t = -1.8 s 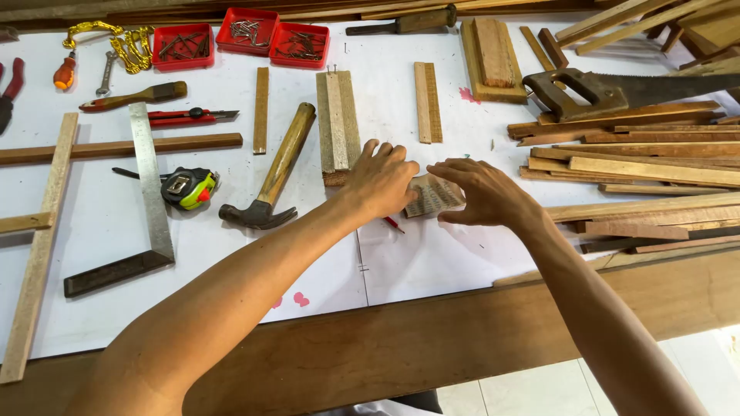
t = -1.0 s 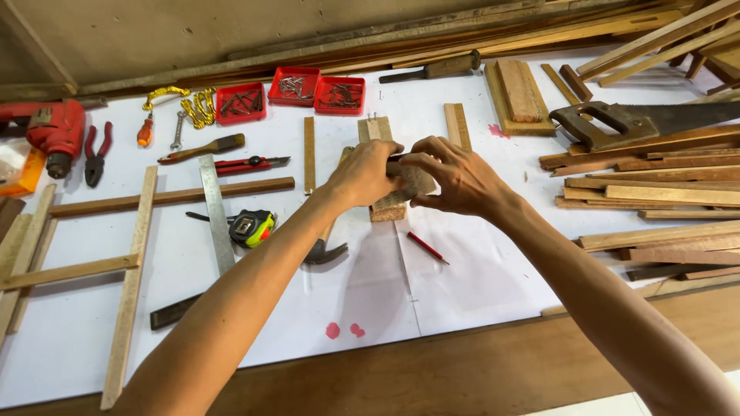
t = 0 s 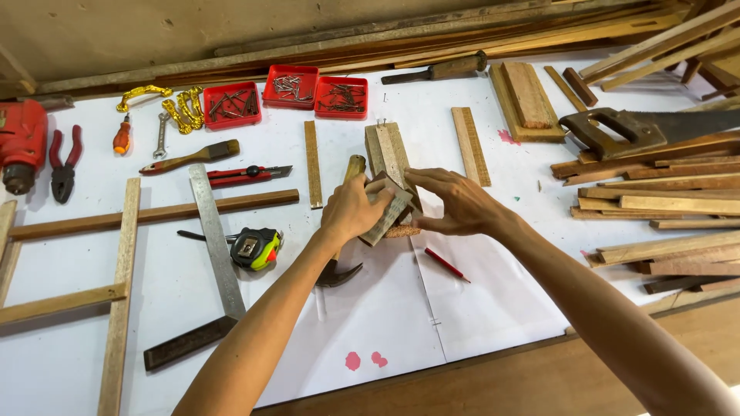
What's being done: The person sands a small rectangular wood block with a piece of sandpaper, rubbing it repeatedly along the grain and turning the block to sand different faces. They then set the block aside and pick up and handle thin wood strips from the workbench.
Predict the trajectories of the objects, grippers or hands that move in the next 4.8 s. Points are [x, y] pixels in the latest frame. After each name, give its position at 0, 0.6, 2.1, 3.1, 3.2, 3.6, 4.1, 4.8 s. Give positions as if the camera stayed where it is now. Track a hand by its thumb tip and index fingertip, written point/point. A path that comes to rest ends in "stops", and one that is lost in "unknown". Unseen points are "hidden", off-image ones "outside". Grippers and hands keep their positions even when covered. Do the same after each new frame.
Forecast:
folded sandpaper: [388, 209] [403, 204] [393, 142] [394, 152] [393, 143] [391, 120] [394, 146] [392, 152]
left hand: [392, 192]/[372, 196] [415, 187]/[390, 176] [398, 122]/[385, 117] [400, 131]/[387, 131] [398, 123]/[385, 123] [396, 100]/[385, 103] [400, 127]/[386, 126] [400, 131]/[389, 132]
right hand: [416, 226]/[407, 175] [419, 221]/[405, 173] [404, 162]/[405, 126] [401, 173]/[407, 146] [401, 179]/[407, 138] [408, 177]/[405, 104] [398, 180]/[402, 130] [405, 157]/[408, 142]

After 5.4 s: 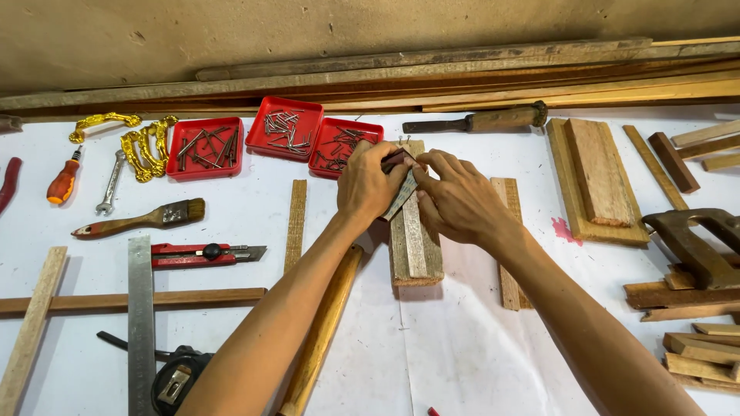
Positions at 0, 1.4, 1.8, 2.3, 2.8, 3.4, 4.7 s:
folded sandpaper: [400, 185] [396, 262] [397, 207] [393, 183] [380, 272] [383, 359] [383, 359]
left hand: [411, 165]/[398, 157] [411, 239]/[392, 236] [408, 185]/[390, 180] [400, 160]/[387, 158] [382, 236]/[376, 230] [394, 326]/[368, 294] [409, 246]/[408, 238]
right hand: [420, 192]/[418, 170] [411, 282]/[415, 249] [404, 224]/[412, 191] [397, 221]/[407, 165] [397, 307]/[401, 251] [422, 340]/[417, 298] [412, 282]/[405, 230]

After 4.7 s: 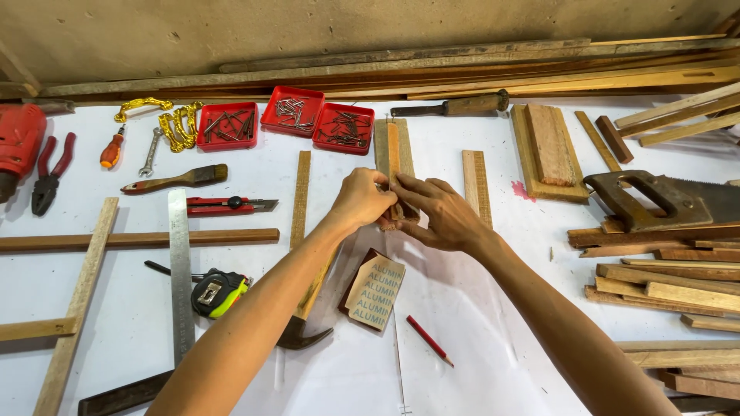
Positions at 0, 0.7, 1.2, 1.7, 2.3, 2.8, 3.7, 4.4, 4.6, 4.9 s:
folded sandpaper: [373, 291] [373, 291] [373, 291] [374, 296] [386, 237] [374, 227] [384, 168] [381, 206] [379, 205] [380, 183]
left hand: [394, 194]/[394, 190] [394, 224]/[390, 186] [385, 226]/[379, 185] [370, 300]/[358, 260] [399, 231]/[385, 220] [388, 207]/[371, 202] [399, 142]/[380, 142] [397, 179]/[381, 179] [397, 179]/[381, 179] [395, 159]/[378, 161]
right hand: [397, 227]/[391, 183] [395, 226]/[397, 189] [402, 237]/[399, 203] [392, 279]/[396, 260] [402, 229]/[405, 203] [395, 234]/[395, 213] [389, 232]/[406, 154] [387, 219]/[393, 200] [387, 223]/[395, 205] [382, 209]/[395, 184]

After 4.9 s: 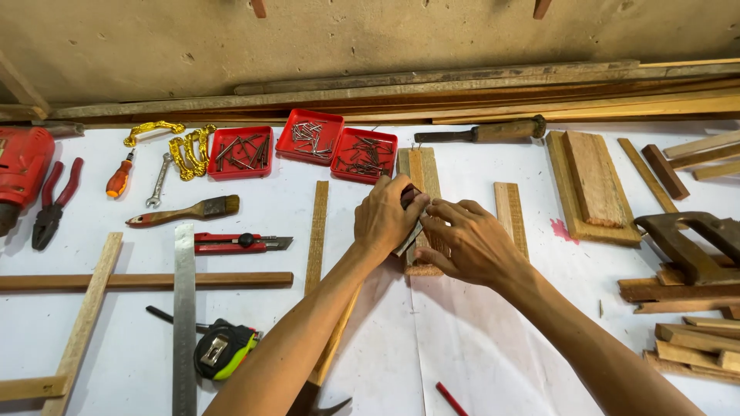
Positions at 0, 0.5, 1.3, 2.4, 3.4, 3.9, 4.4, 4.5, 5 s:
folded sandpaper: [409, 221] [410, 183] [408, 244] [409, 176] [406, 244] [402, 200] [398, 181] [400, 185] [400, 272]
left hand: [427, 197]/[408, 197] [426, 158]/[408, 160] [425, 219]/[406, 220] [426, 151]/[408, 151] [425, 222]/[407, 221] [418, 176]/[400, 179] [412, 154]/[392, 161] [413, 154]/[395, 162] [406, 247]/[400, 247]
right hand: [414, 255]/[427, 224] [430, 269]/[426, 175] [421, 261]/[424, 241] [421, 263]/[427, 166] [413, 276]/[421, 249] [406, 222]/[419, 203] [427, 200]/[417, 176] [425, 202]/[416, 178] [442, 299]/[426, 274]

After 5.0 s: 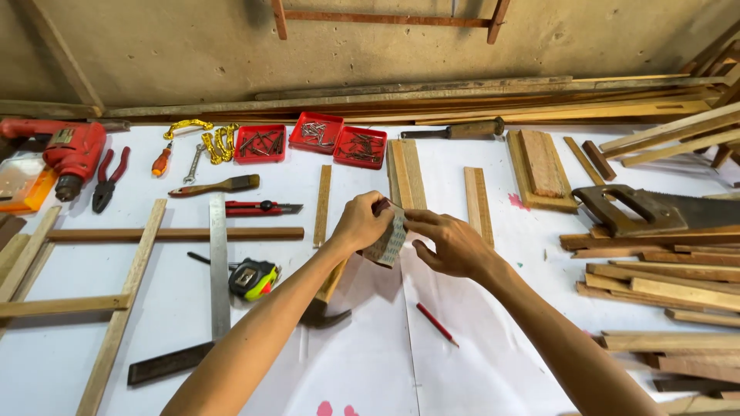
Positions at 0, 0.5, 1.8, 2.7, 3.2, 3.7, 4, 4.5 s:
folded sandpaper: [386, 236] [395, 283] [386, 292] stops
thin pale wood strip: [401, 174] [401, 174] [399, 172] [422, 172] [337, 223] [311, 199] [314, 206] [317, 212]
left hand: [390, 210]/[386, 211] [402, 262]/[389, 238] [415, 197]/[392, 190] [416, 199]/[421, 193] [335, 243]/[335, 226] [311, 212]/[308, 201] [314, 215]/[306, 216] [315, 219]/[308, 217]
right hand: [418, 244]/[405, 226] [423, 291]/[410, 270] [405, 229]/[403, 178] [420, 243]/[418, 185] [349, 280]/[335, 232] [317, 249]/[313, 204] [319, 247]/[317, 208] [323, 249]/[319, 215]

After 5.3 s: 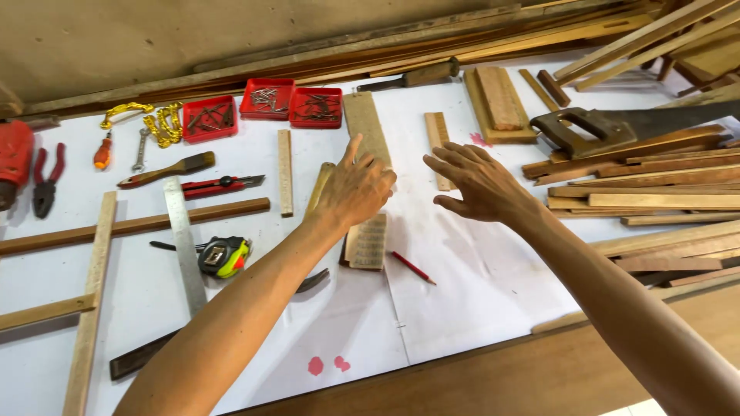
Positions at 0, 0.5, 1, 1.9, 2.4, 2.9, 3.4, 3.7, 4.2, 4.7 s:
thin pale wood strip: [436, 144] [436, 144] [452, 140] [437, 135] [392, 168] [381, 172] [380, 164] [375, 141] [373, 125] [372, 130]
left hand: [388, 192]/[386, 183] [431, 157]/[420, 157] [451, 144]/[435, 148] [444, 158]/[428, 134] [402, 199]/[382, 169] [393, 185]/[375, 169] [386, 212]/[373, 162] [383, 201]/[369, 144] [374, 184]/[371, 141] [372, 180]/[366, 137]
right hand: [435, 202]/[427, 157] [475, 184]/[472, 137] [462, 169]/[456, 132] [453, 174]/[445, 125] [412, 213]/[400, 166] [384, 229]/[380, 160] [390, 220]/[381, 152] [387, 195]/[377, 134] [383, 182]/[378, 125] [391, 186]/[383, 129]

